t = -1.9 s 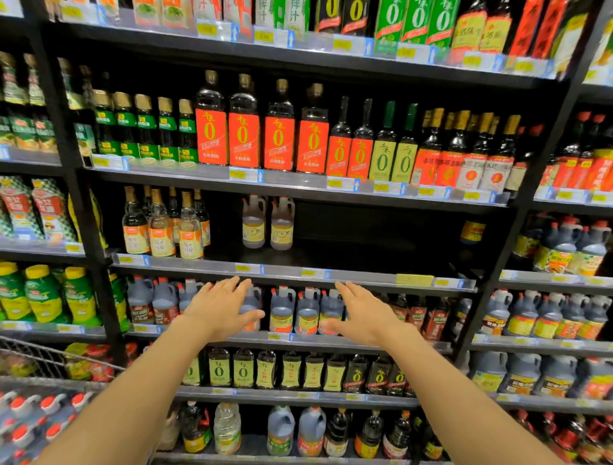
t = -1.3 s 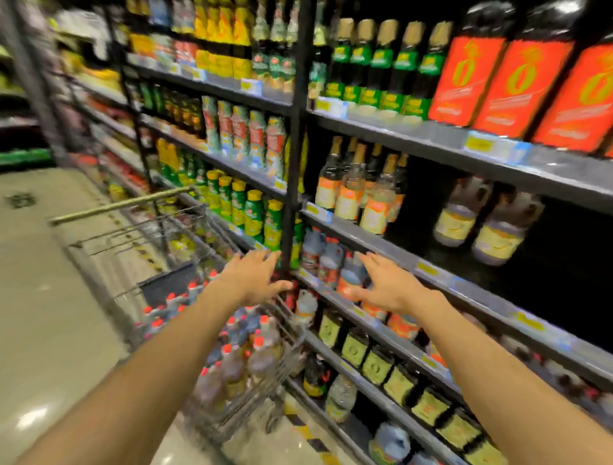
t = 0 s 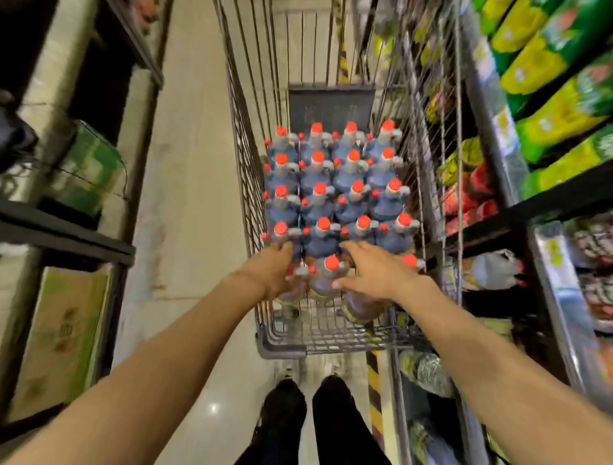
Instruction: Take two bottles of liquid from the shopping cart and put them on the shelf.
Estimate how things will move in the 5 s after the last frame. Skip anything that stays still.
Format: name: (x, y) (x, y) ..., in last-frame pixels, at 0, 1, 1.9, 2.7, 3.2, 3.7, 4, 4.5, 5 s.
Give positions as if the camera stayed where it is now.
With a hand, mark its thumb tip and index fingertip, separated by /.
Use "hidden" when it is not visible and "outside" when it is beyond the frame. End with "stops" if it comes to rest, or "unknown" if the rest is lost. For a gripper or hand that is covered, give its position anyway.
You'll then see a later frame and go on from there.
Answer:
white rice vinegar jug with yellow label: (292, 286) (295, 284) (318, 239) hidden hidden hidden hidden hidden hidden
white rice vinegar jug with yellow label: (327, 279) (324, 280) (395, 242) hidden hidden hidden hidden hidden hidden
left hand: (295, 280)/(287, 244) (294, 272)/(288, 273) (354, 206)/(327, 171) unknown
right hand: (333, 282)/(343, 246) (323, 285)/(324, 268) (399, 228)/(412, 200) unknown

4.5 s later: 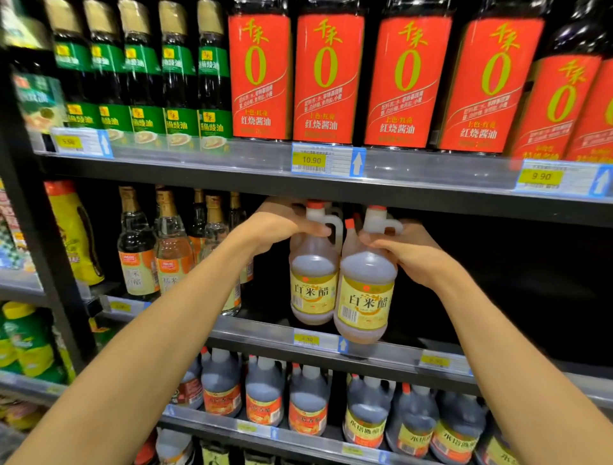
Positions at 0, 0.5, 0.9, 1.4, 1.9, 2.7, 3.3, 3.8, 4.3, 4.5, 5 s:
white rice vinegar jug with yellow label: (313, 270) (313, 282) (312, 283) (313, 279) (315, 277) (317, 263) stops
white rice vinegar jug with yellow label: (366, 283) (364, 286) (363, 288) (364, 285) (365, 283) (366, 269) stops
left hand: (330, 236)/(321, 219) (329, 257)/(323, 239) (328, 258)/(320, 235) (327, 294)/(314, 263) (330, 294)/(317, 265) (332, 275)/(320, 254) (332, 287)/(311, 260) (329, 287)/(312, 263) (331, 286)/(311, 266) (332, 287)/(312, 268) (321, 284)/(302, 264)
right hand: (361, 241)/(361, 237) (358, 258)/(359, 253) (359, 262)/(356, 254) (357, 297)/(368, 272) (356, 298)/(361, 275) (356, 283)/(364, 260) (356, 289)/(380, 267) (358, 290)/(379, 268) (357, 290)/(382, 270) (357, 290)/(382, 270) (362, 289)/(384, 276)

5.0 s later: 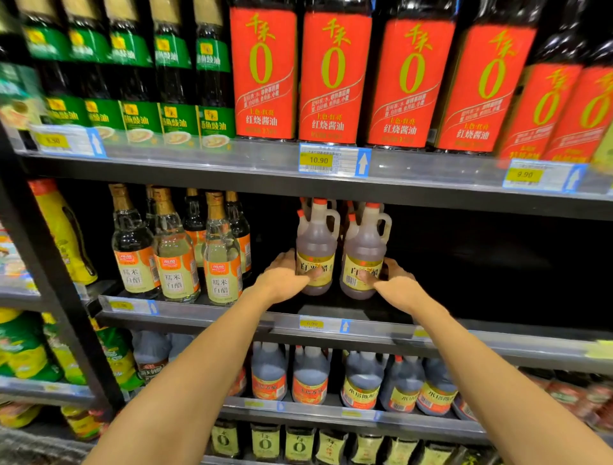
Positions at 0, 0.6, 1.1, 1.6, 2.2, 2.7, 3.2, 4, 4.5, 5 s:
white rice vinegar jug with yellow label: (315, 251) (323, 210) stops
white rice vinegar jug with yellow label: (364, 256) (371, 215) stops
left hand: (322, 272)/(300, 252) (206, 350)/(190, 311) outside outside outside outside outside outside outside outside
right hand: (360, 274)/(377, 261) (243, 334)/(269, 302) outside/(43, 401) outside outside outside outside outside outside outside

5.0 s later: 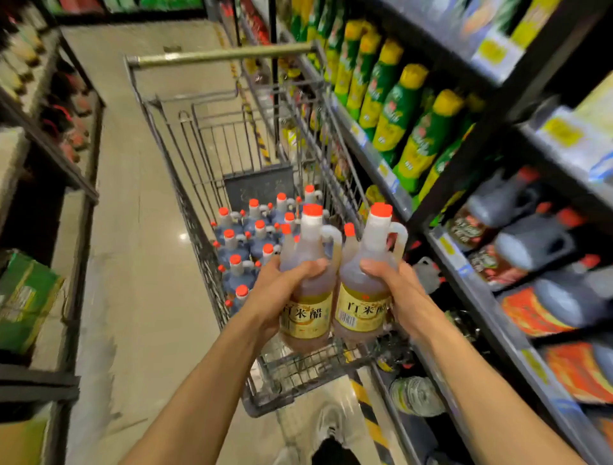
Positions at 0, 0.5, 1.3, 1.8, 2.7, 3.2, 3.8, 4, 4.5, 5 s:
white rice vinegar jug with yellow label: (307, 288) (481, 334) hidden outside outside outside outside outside outside outside
white rice vinegar jug with yellow label: (366, 283) outside hidden hidden hidden hidden hidden hidden hidden hidden
left hand: (329, 267)/(318, 258) (582, 324)/(496, 271) unknown
right hand: (365, 267)/(359, 249) outside/(609, 306) unknown

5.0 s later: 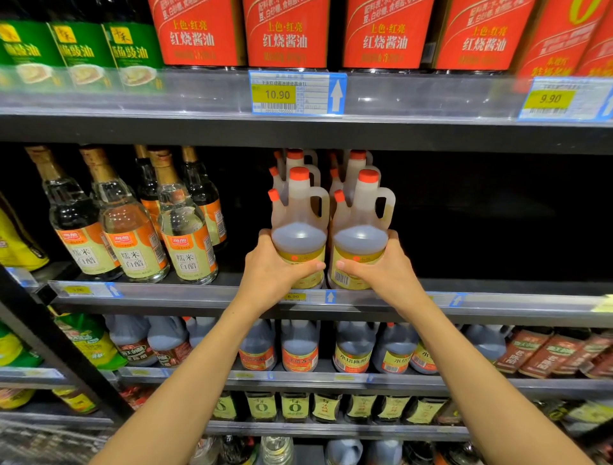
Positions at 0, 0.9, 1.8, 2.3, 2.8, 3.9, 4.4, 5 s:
left hand: (322, 262)/(284, 233) (319, 264)/(284, 236) (283, 301)/(239, 261) (146, 438)/(82, 385) outside outside outside outside
right hand: (337, 263)/(368, 231) (339, 263)/(370, 233) (345, 268)/(369, 268) (249, 369)/(268, 302) outside outside outside outside

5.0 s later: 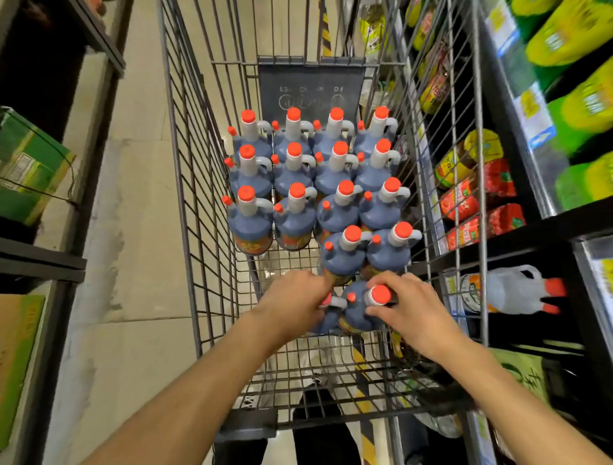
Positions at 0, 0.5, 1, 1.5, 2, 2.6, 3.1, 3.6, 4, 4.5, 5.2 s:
dark vinegar jug with red and yellow label: (324, 313) (313, 307) (310, 300) (321, 319) hidden hidden hidden hidden hidden hidden hidden
dark vinegar jug with red and yellow label: (363, 307) (362, 302) (359, 303) (432, 385) hidden hidden hidden hidden hidden hidden hidden
left hand: (325, 306)/(325, 291) (335, 327)/(319, 283) (337, 290)/(316, 277) (372, 324)/(352, 272) unknown
right hand: (366, 310)/(367, 288) (359, 313)/(362, 282) (351, 300)/(363, 278) (443, 357)/(445, 314) unknown

